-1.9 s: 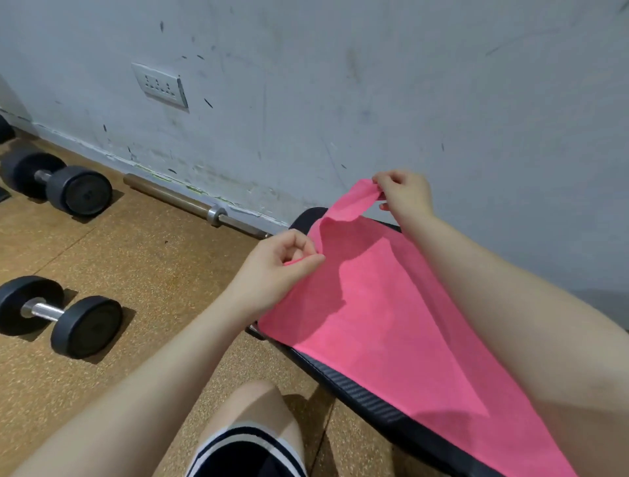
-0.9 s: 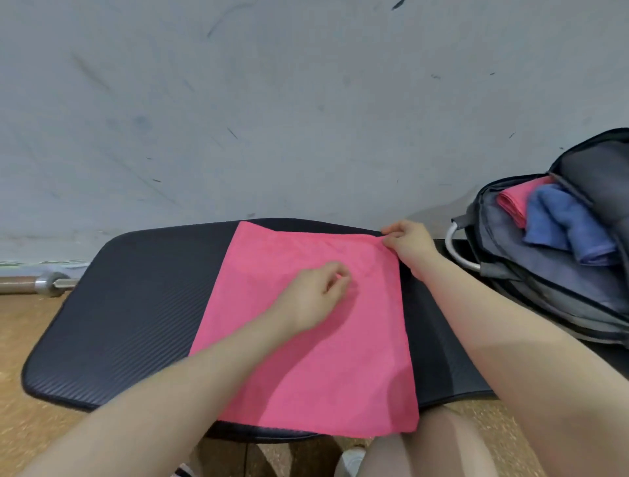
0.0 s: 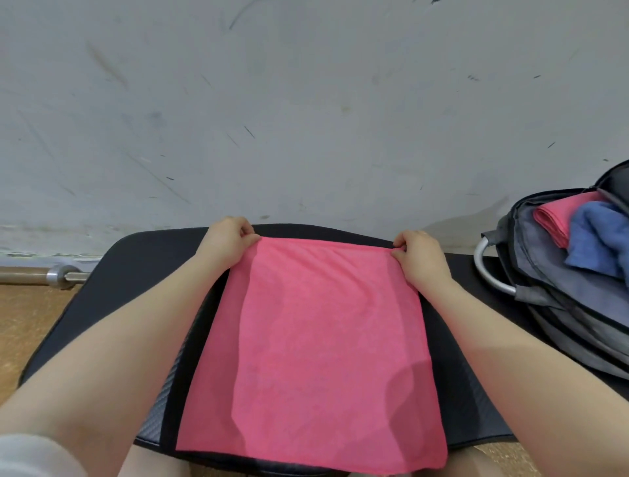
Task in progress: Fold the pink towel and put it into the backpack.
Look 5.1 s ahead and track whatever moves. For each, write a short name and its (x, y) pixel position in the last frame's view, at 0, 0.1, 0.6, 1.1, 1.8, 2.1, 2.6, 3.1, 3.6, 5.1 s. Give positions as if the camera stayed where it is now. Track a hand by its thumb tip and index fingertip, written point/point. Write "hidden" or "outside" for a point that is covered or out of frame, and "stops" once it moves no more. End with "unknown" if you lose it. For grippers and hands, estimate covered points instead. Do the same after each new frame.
pink towel: (319, 344) (319, 344) (322, 314) (319, 315) (295, 313) (292, 316) (298, 317) (308, 313) (307, 321) (311, 319)
left hand: (256, 233)/(250, 237) (256, 233)/(248, 239) (256, 213)/(245, 189) (327, 281)/(310, 248) (386, 346)/(385, 352) (385, 335)/(381, 343) (413, 394)/(411, 360) (313, 402)/(289, 381) (242, 403)/(252, 387) (283, 268)/(276, 230)
right hand: (396, 247)/(397, 245) (396, 249)/(396, 244) (385, 220)/(393, 202) (429, 297)/(430, 291) (413, 357)/(417, 366) (413, 361)/(425, 358) (431, 355)/(425, 381) (430, 350)/(429, 363) (432, 367)/(426, 369) (349, 233)/(348, 215)

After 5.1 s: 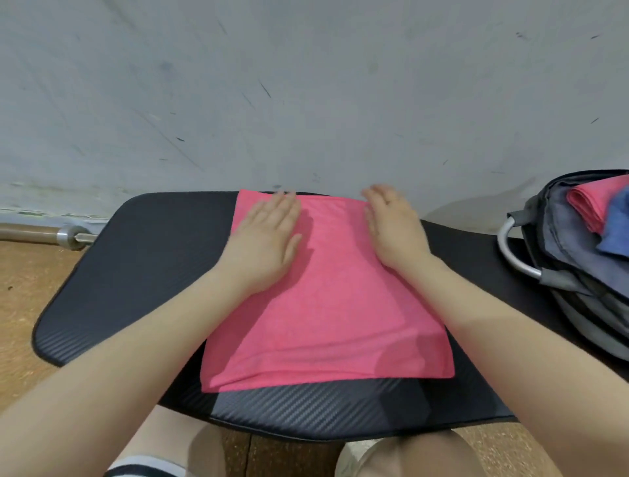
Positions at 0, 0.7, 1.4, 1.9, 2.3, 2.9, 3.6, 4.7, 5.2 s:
pink towel: (324, 290) (328, 290) (327, 290) (329, 290) (328, 286) (326, 284) (328, 286) (340, 300) (347, 299)
left hand: (299, 236)/(292, 197) (294, 192)/(291, 190) (291, 188)/(285, 191) (290, 184)/(284, 188) (289, 184)/(283, 188) (289, 184)/(277, 182) (321, 311)/(319, 251) (286, 396)/(276, 372) (240, 379)/(248, 363)
right hand: (368, 204)/(367, 186) (368, 202)/(365, 198) (364, 197)/(355, 189) (364, 199)/(370, 196) (366, 195)/(371, 192) (373, 190)/(373, 191) (389, 271)/(405, 226) (465, 362)/(474, 363) (467, 350)/(443, 332)

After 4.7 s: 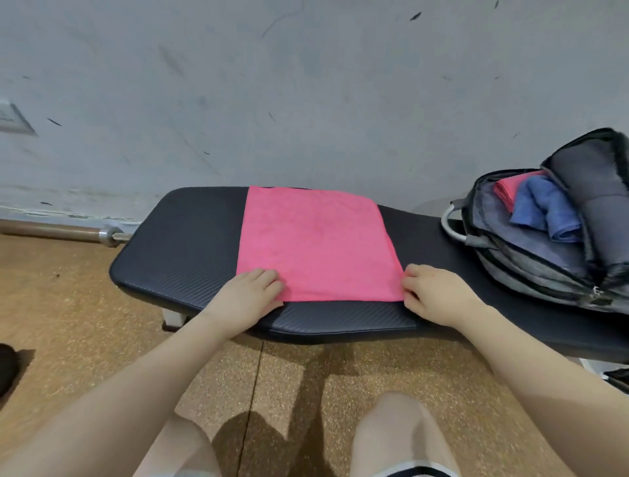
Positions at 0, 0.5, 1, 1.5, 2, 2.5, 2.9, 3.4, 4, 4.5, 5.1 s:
pink towel: (316, 246) (321, 244) (348, 274) (340, 266) (336, 262) (331, 261) (338, 261) (352, 255) (331, 261) (328, 259) (360, 255)
left hand: (278, 308)/(272, 298) (248, 296)/(253, 286) (259, 275)/(273, 280) (267, 222)/(271, 232) (269, 221)/(262, 224) (315, 256)/(293, 227) (326, 253)/(309, 223) (404, 276)/(396, 243) (300, 260)/(277, 234) (295, 249)/(288, 251) (360, 250)/(360, 247)
right hand: (401, 287)/(410, 292) (405, 283)/(391, 274) (419, 275)/(417, 279) (399, 227)/(402, 239) (391, 222)/(401, 231) (349, 248)/(361, 222) (401, 255)/(414, 254) (417, 245)/(420, 236) (359, 241)/(347, 238) (325, 270)/(332, 233) (361, 239)/(376, 218)

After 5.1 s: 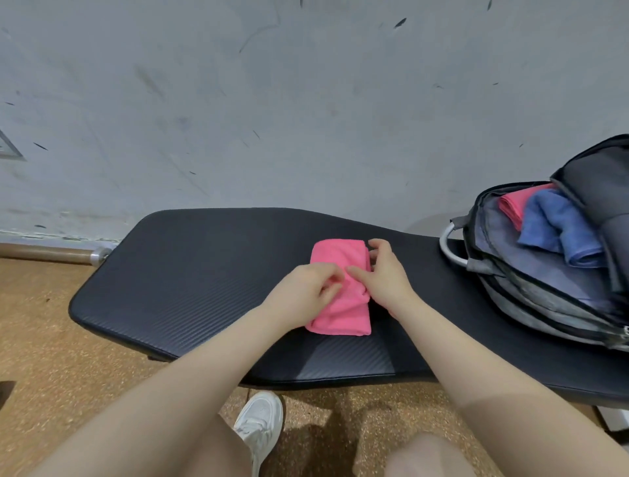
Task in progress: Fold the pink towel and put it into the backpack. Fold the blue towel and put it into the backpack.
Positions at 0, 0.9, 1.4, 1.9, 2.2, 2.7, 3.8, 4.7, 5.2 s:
pink towel: (342, 286) (344, 284) (550, 349) (530, 238) (564, 229) (557, 247) (578, 239) outside outside
left hand: (342, 281)/(343, 276) (340, 328)/(327, 269) (550, 408)/(598, 340) (531, 244)/(514, 197) (571, 234)/(548, 194) (584, 272)/(583, 217) (575, 256)/(575, 226) unknown
right hand: (346, 266)/(363, 241) (362, 310)/(357, 287) (540, 259)/(527, 301) (577, 256)/(613, 218) (618, 255)/outside outside outside unknown

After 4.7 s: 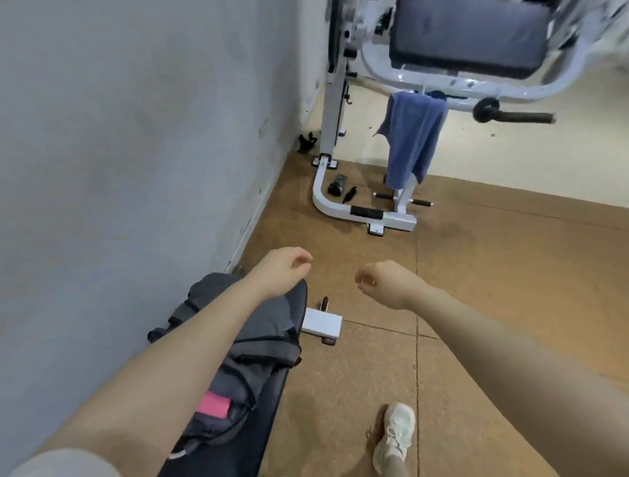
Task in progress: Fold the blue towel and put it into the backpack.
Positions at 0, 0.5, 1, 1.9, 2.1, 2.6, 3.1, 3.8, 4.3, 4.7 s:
blue towel: (412, 136) (412, 136) (412, 136) (420, 108) (435, 81) (447, 177) (468, 363) outside outside outside
left hand: (310, 260)/(315, 253) (445, 161)/(442, 158) (426, 90)/(424, 90) (410, 70)/(403, 61) (421, 62)/(422, 58) (444, 161)/(439, 154) (474, 358)/(478, 339) outside outside outside
right hand: (358, 280)/(355, 280) (489, 175)/(481, 179) (462, 98)/(456, 102) (435, 71)/(436, 73) (462, 37)/(464, 36) (459, 136)/(470, 130) (448, 328)/(417, 334) outside outside outside

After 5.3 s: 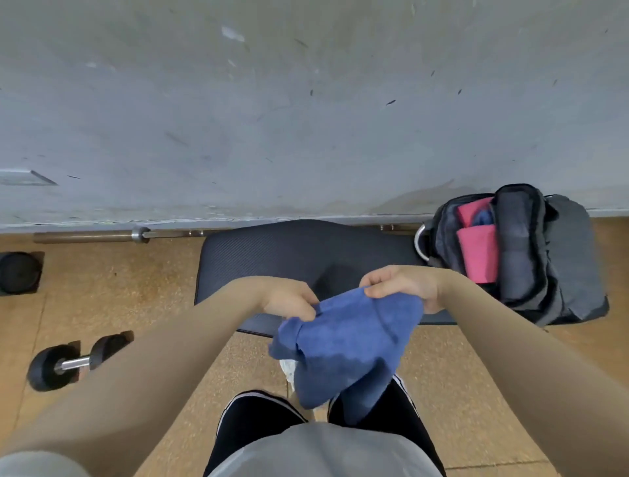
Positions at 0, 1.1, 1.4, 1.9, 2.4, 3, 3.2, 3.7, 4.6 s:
blue towel: (349, 344) (324, 287) (304, 282) (267, 282) (276, 278) (291, 278) (297, 278) (319, 273) (297, 287)
left hand: (308, 321)/(302, 319) (272, 296)/(265, 293) (249, 261)/(245, 264) (201, 266)/(193, 271) (257, 283)/(259, 275) (395, 320)/(383, 311) (397, 327)/(386, 312) (420, 303)/(422, 295) (215, 302)/(203, 302)
right hand: (363, 297)/(366, 301) (351, 228)/(351, 228) (272, 250)/(266, 243) (238, 242)/(237, 244) (317, 250)/(314, 239) (389, 256)/(388, 265) (379, 256)/(379, 252) (422, 242)/(411, 231) (241, 249)/(234, 247)

